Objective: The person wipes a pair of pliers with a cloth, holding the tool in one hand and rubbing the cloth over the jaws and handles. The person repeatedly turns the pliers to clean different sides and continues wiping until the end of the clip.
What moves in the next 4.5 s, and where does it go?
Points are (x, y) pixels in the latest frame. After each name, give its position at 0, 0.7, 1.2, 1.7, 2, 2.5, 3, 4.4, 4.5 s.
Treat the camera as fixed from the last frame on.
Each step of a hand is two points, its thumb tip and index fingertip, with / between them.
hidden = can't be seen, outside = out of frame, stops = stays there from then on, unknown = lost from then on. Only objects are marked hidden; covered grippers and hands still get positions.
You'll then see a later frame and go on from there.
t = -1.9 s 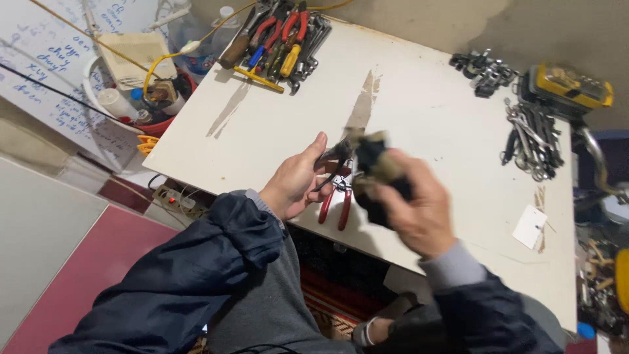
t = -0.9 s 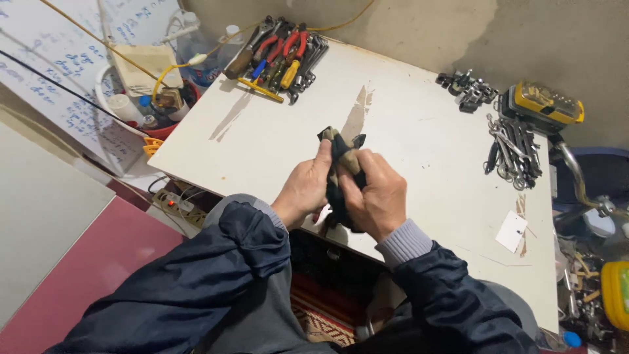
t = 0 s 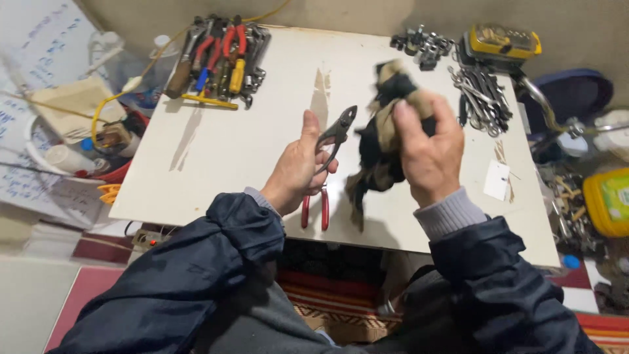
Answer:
dark metal slip-joint pliers: (334, 134) (337, 130) (339, 127) (338, 160) (339, 153) hidden hidden hidden hidden
black and khaki cloth: (387, 130) (338, 144) (384, 125) (354, 138) (354, 126) (358, 138) (360, 132) (371, 133) (372, 132)
left hand: (308, 110)/(346, 146) (313, 126)/(337, 173) (318, 102)/(347, 156) (327, 127)/(344, 178) (325, 111)/(353, 148) (332, 118)/(348, 167) (349, 113)/(363, 145) (354, 126)/(364, 166) (354, 123)/(365, 164)
right hand: (402, 104)/(403, 102) (335, 161)/(333, 151) (391, 107)/(393, 92) (357, 147)/(354, 127) (353, 141)/(347, 120) (358, 148)/(360, 128) (364, 145)/(355, 124) (370, 128)/(371, 105) (370, 126)/(371, 104)

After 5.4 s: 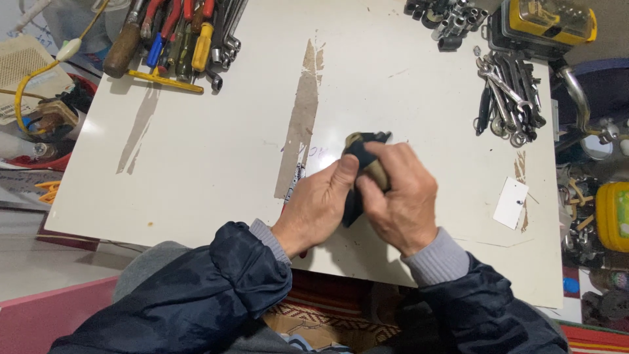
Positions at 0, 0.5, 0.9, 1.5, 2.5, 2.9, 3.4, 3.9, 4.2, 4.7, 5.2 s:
dark metal slip-joint pliers: hidden (358, 150) (350, 149) (338, 147) (348, 151) (352, 164) (357, 177) (360, 172) (361, 179) (347, 180) (354, 177)
black and khaki cloth: (364, 167) (394, 151) (386, 157) (361, 177) (377, 175) (379, 183) (378, 161) (392, 147) (391, 161) (378, 154) (387, 156)
left hand: (345, 148)/(363, 182) (341, 154)/(358, 165) (357, 166)/(369, 165) (320, 131)/(346, 160) (332, 136)/(354, 157) (338, 148)/(355, 165) (348, 159)/(362, 181) (347, 152)/(364, 174) (368, 170)/(372, 175) (355, 158)/(365, 162) (356, 158)/(369, 170)
right hand: (366, 174)/(363, 147) (394, 137)/(402, 120) (379, 139)/(381, 124) (354, 172)/(360, 163) (368, 158)/(372, 140) (369, 163)/(378, 149) (377, 157)/(380, 139) (399, 140)/(398, 124) (383, 147)/(387, 138) (374, 164)/(378, 139) (390, 150)/(396, 133)

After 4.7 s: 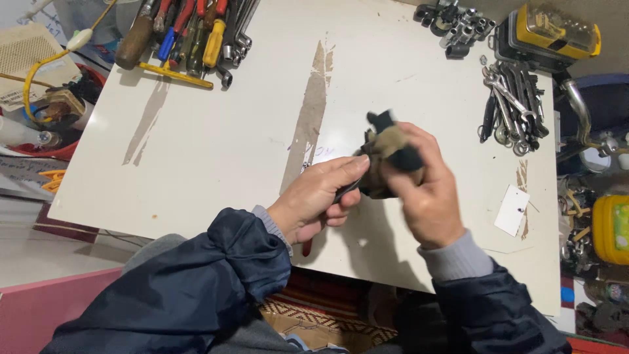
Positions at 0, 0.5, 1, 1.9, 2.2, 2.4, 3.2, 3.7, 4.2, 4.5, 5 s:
dark metal slip-joint pliers: (356, 180) (363, 178) (369, 171) (366, 179) (364, 176) (360, 170) (364, 173) (367, 178) (374, 183) (368, 201) (364, 199)
black and khaki cloth: (388, 155) (397, 158) (411, 159) (392, 180) (390, 187) (385, 187) (382, 186) (384, 158) (404, 164) (373, 171) (370, 171)
left hand: (365, 159)/(374, 164) (366, 159)/(378, 171) (376, 171)/(378, 171) (365, 174)/(369, 168) (362, 173)/(365, 167) (359, 171)/(359, 157) (362, 177)/(363, 161) (365, 178)/(364, 163) (367, 187)/(367, 172) (368, 195)/(373, 184) (364, 192)/(367, 184)
right hand: (384, 165)/(389, 141) (400, 152)/(407, 136) (417, 137)/(428, 128) (384, 163)/(392, 145) (385, 172)/(385, 151) (372, 171)/(391, 140) (377, 169)/(379, 156) (388, 157)/(390, 134) (418, 141)/(420, 127) (369, 174)/(366, 155) (368, 174)/(368, 155)

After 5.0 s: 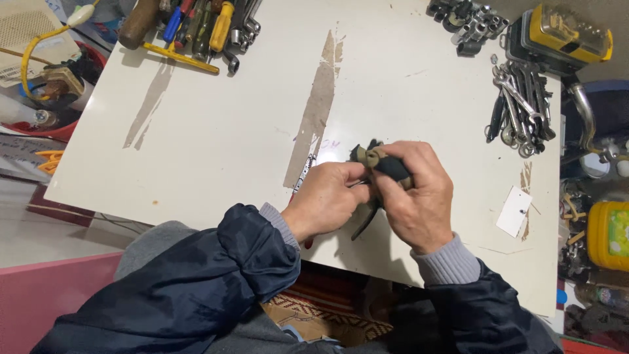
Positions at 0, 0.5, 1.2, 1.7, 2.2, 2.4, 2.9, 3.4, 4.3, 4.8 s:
dark metal slip-joint pliers: (371, 195) (379, 185) (363, 180) (367, 172) (373, 171) (369, 173) (370, 183) (365, 184) (365, 173) (350, 189)
black and khaki cloth: (381, 167) (407, 175) (387, 174) (411, 158) (415, 174) (418, 155) (403, 177) (393, 171) (391, 178) (370, 165)
left hand: (372, 188)/(375, 180) (396, 216)/(380, 162) (368, 187)/(372, 196) (369, 178)/(377, 181) (380, 173)/(388, 183) (371, 178)/(375, 178) (372, 185)/(373, 179) (369, 189)/(366, 174) (377, 183)/(376, 173) (351, 146)/(357, 164)
right hand: (378, 170)/(380, 150) (407, 154)/(415, 136) (380, 169)/(384, 150) (435, 133)/(427, 126) (441, 135)/(433, 141) (455, 134)/(432, 119) (413, 144)/(417, 146) (394, 165)/(390, 150) (397, 173)/(402, 142) (366, 175)/(367, 151)

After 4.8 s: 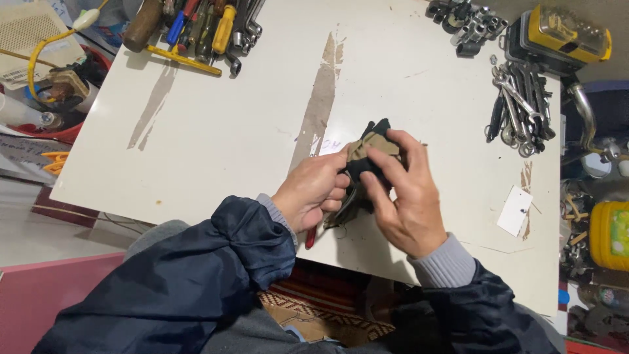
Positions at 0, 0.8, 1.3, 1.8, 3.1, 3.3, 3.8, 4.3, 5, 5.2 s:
dark metal slip-joint pliers: (350, 187) (362, 167) (361, 169) (359, 160) (362, 161) (366, 166) (366, 171) (360, 168) (355, 164) (360, 178)
black and khaki cloth: (370, 162) (371, 197) (371, 195) (374, 194) (376, 200) (379, 206) (382, 203) (377, 202) (375, 198) (387, 182)
left hand: (350, 144)/(356, 162) (359, 158)/(366, 162) (356, 142)/(357, 167) (348, 134)/(354, 159) (352, 135)/(358, 158) (354, 139)/(359, 163) (360, 143)/(361, 170) (357, 140)/(364, 155) (352, 139)/(362, 149) (363, 153)/(366, 163)
right hand: (366, 172)/(366, 149) (364, 188)/(379, 165) (375, 183)/(374, 166) (373, 183)/(377, 172) (377, 185)/(378, 180) (380, 179)/(375, 181) (381, 158)/(374, 172) (383, 166)/(380, 157) (377, 173)/(374, 166) (397, 156)/(400, 136)

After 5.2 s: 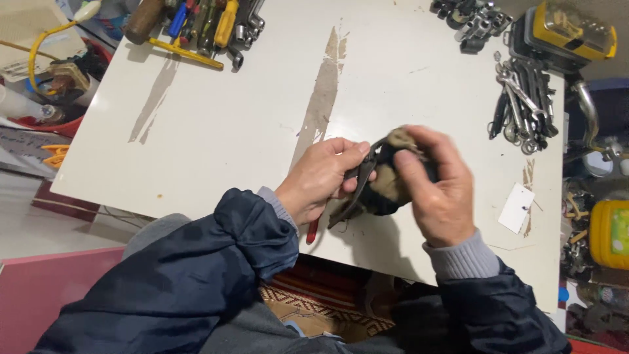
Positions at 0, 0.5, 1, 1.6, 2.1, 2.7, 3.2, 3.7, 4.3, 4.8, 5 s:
dark metal slip-joint pliers: (364, 172) (361, 194) (342, 197) (342, 205) (350, 176) (345, 169) (361, 179) (368, 181) (367, 182) (377, 184) (376, 186)
black and khaki cloth: (391, 175) (398, 189) (393, 161) (410, 159) (412, 160) (411, 174) (385, 172) (397, 169) (380, 172) (393, 180) (394, 181)
left hand: (368, 146)/(370, 157) (395, 172)/(388, 185) (369, 151)/(374, 165) (393, 149)/(384, 158) (389, 166)/(381, 171) (373, 170)/(377, 156) (378, 196)/(381, 198) (383, 198)/(378, 211) (365, 179)/(358, 191) (358, 187)/(357, 191) (371, 190)/(362, 202)
right hand: (402, 149)/(405, 128) (406, 150)/(409, 137) (420, 146)/(423, 120) (423, 137)/(415, 141) (428, 138)/(435, 132) (424, 150)/(430, 134) (376, 175)/(381, 175) (388, 159)/(398, 150) (384, 152)/(381, 153) (396, 145)/(393, 148) (395, 140)/(389, 141)

